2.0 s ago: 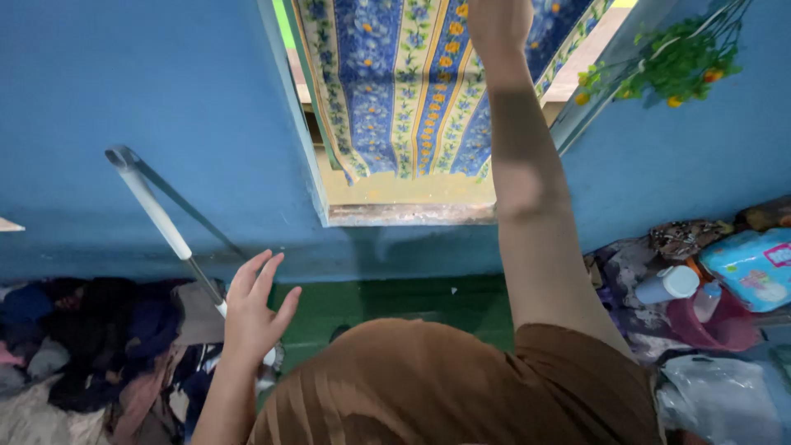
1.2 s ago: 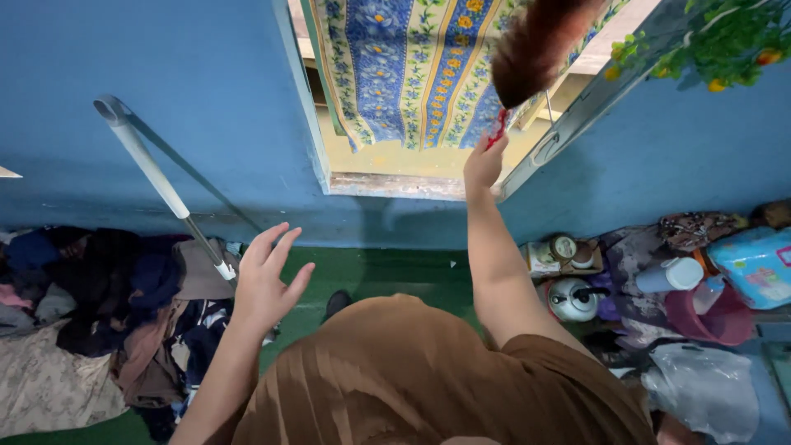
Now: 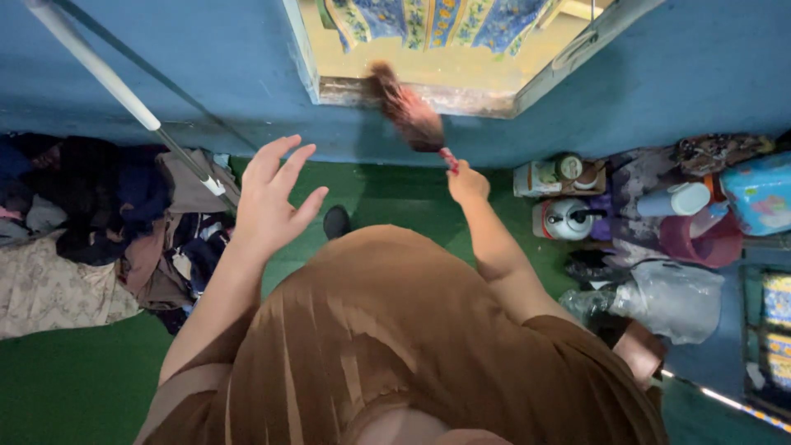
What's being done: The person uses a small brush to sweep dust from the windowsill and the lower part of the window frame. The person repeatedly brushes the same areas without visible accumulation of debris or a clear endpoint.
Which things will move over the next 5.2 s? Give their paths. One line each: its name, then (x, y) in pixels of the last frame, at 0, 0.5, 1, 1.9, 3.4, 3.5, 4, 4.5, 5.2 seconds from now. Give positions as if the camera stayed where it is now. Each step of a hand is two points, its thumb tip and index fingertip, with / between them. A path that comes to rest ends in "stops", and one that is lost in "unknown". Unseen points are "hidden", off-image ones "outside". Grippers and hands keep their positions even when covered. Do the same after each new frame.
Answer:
brown feather duster with red handle: (415, 120) (439, 122) (499, 134) (427, 130) (380, 144) (402, 139) (416, 131) (508, 134) (407, 116)
left hand: (325, 185)/(314, 148) (315, 199)/(300, 163) (350, 201)/(343, 166) (334, 200)/(324, 165) (304, 203)/(299, 167) (302, 203)/(296, 167) (321, 201)/(316, 162) (322, 194)/(313, 157) (295, 199)/(287, 161)
right hand: (450, 172)/(461, 171) (440, 179)/(450, 174) (484, 188)/(496, 177) (437, 183)/(443, 167) (410, 193)/(414, 176) (426, 193)/(429, 176) (416, 192)/(425, 174) (488, 184)/(499, 173) (432, 164)/(435, 161)

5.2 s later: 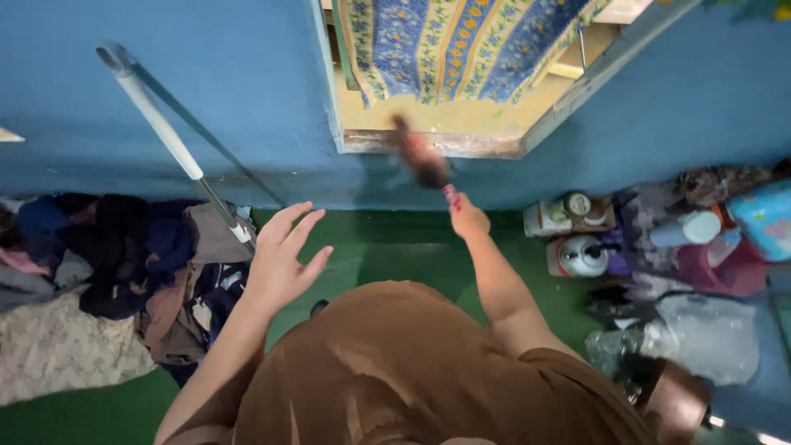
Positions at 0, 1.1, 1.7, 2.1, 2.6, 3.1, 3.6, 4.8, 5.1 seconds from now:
brown feather duster with red handle: (425, 163) (539, 107) (533, 128) (440, 161) (500, 155) (406, 61) outside outside outside
left hand: (329, 248)/(323, 213) (331, 249)/(327, 216) (323, 258)/(313, 224) (314, 259)/(302, 227) (313, 266)/(300, 236) (303, 258)/(291, 225) (268, 253)/(253, 220) (269, 238)/(260, 201) (264, 240)/(254, 203)
right hand: (452, 206)/(454, 203) (503, 172)/(514, 172) (492, 203)/(503, 202) (439, 205)/(441, 192) (484, 188)/(490, 179) (428, 134)/(431, 112) (475, 15)/outside outside outside

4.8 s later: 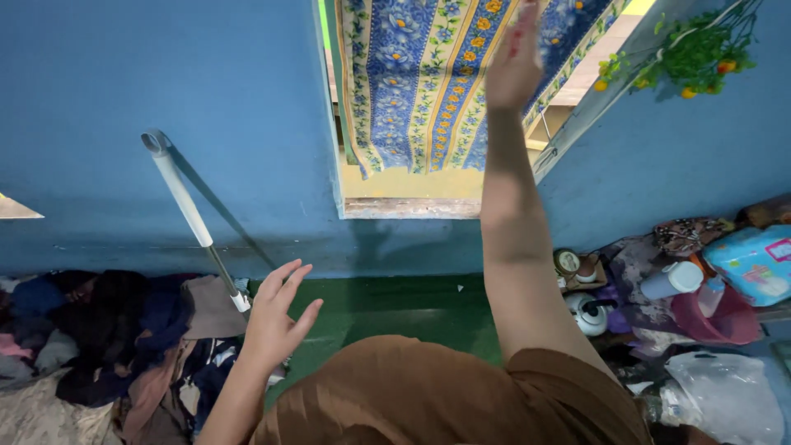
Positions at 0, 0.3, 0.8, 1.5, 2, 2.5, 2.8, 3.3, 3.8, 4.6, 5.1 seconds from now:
brown feather duster with red handle: (522, 22) (547, 6) hidden hidden hidden (423, 93) (506, 164) (390, 251) (451, 240) (422, 239) (505, 247)
left hand: (318, 300)/(312, 266) (313, 302)/(307, 268) (305, 308)/(297, 275) (302, 303)/(294, 272) (309, 302)/(302, 270) (321, 310)/(311, 281) (346, 323)/(340, 294) (389, 338)/(389, 307) stops
right hand: (513, 28)/(537, 7) (542, 5)/outside outside (542, 38)/(565, 16) outside (438, 164)/(443, 143) (493, 228)/(500, 213) (426, 288)/(423, 273) (453, 282)/(455, 269) (438, 282)/(439, 268) (489, 290)/(497, 275)

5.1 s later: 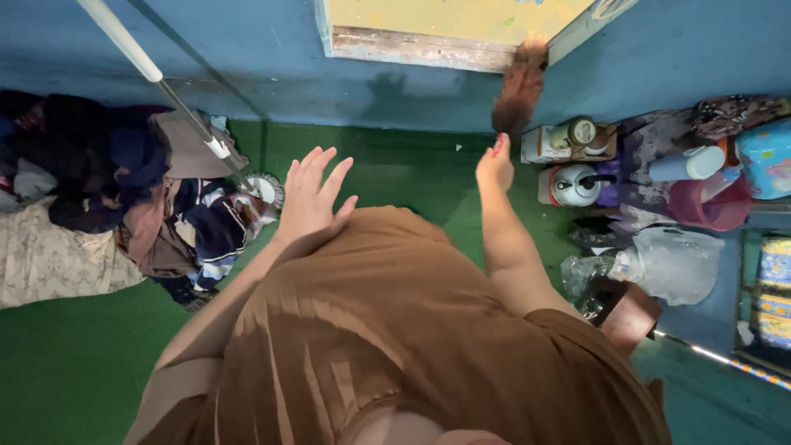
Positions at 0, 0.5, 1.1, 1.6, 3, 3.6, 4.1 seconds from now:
brown feather duster with red handle: (517, 99) (447, 86) (365, 80) (322, 37) (377, 70) (403, 82) (499, 80)
left hand: (354, 198)/(351, 160) (351, 202)/(347, 164) (339, 200)/(333, 163) (340, 203)/(333, 164) (327, 203)/(320, 164) (301, 152)/(294, 93) (354, 152)/(368, 92)
right hand: (485, 150)/(499, 134) (464, 149)/(465, 130) (394, 140)/(393, 120) (352, 87)/(352, 77) (404, 133)/(406, 112) (418, 145)/(420, 124) (500, 133)/(503, 113)

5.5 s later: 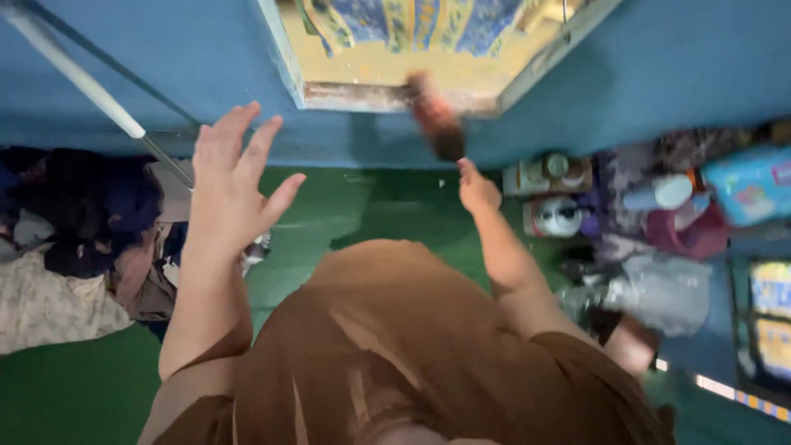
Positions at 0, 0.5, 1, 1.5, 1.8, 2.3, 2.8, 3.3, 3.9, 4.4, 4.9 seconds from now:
brown feather duster with red handle: (438, 124) (588, 90) (602, 100) (571, 125) (508, 217) (499, 139) (419, 115) (451, 113) (468, 118) (406, 104) (379, 119)
left hand: (301, 173)/(278, 120) (296, 189)/(280, 140) (324, 190)/(313, 140) (326, 184)/(309, 131) (333, 184)/(319, 132) (332, 197)/(319, 148) (318, 169)/(289, 120) (274, 167)/(238, 119) (247, 184)/(213, 136) (237, 186)/(193, 144) (283, 179)/(258, 130)
right hand: (464, 176)/(461, 160) (577, 170)/(591, 152) (587, 178)/(605, 162) (537, 207)/(555, 189) (516, 250)/(516, 236) (484, 191)/(492, 179) (461, 168)/(454, 148) (450, 165)/(455, 150) (453, 168)/(459, 153) (447, 156)/(435, 138) (413, 167)/(409, 150)

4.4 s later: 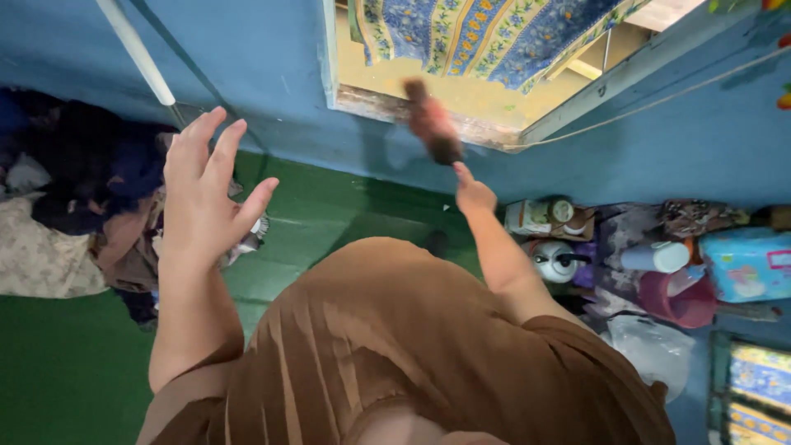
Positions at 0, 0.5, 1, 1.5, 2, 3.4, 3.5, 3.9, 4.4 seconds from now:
brown feather duster with red handle: (435, 129) (407, 138) (512, 150) (395, 136) (514, 154) (707, 104) (753, 114) (608, 135) (517, 149)
left hand: (273, 175)/(243, 125) (318, 177)/(308, 125) (308, 179)/(300, 130) (309, 171)/(293, 120) (330, 167)/(319, 116) (403, 187)/(405, 137) (401, 185)/(404, 135) (387, 190)/(389, 140) (301, 184)/(278, 137)
right hand: (466, 186)/(457, 166) (431, 190)/(430, 173) (486, 198)/(495, 184) (434, 185)/(425, 168) (515, 195)/(517, 184) (671, 189)/(692, 174) (681, 192)/(706, 178) (565, 197)/(583, 186) (495, 191)/(505, 179)

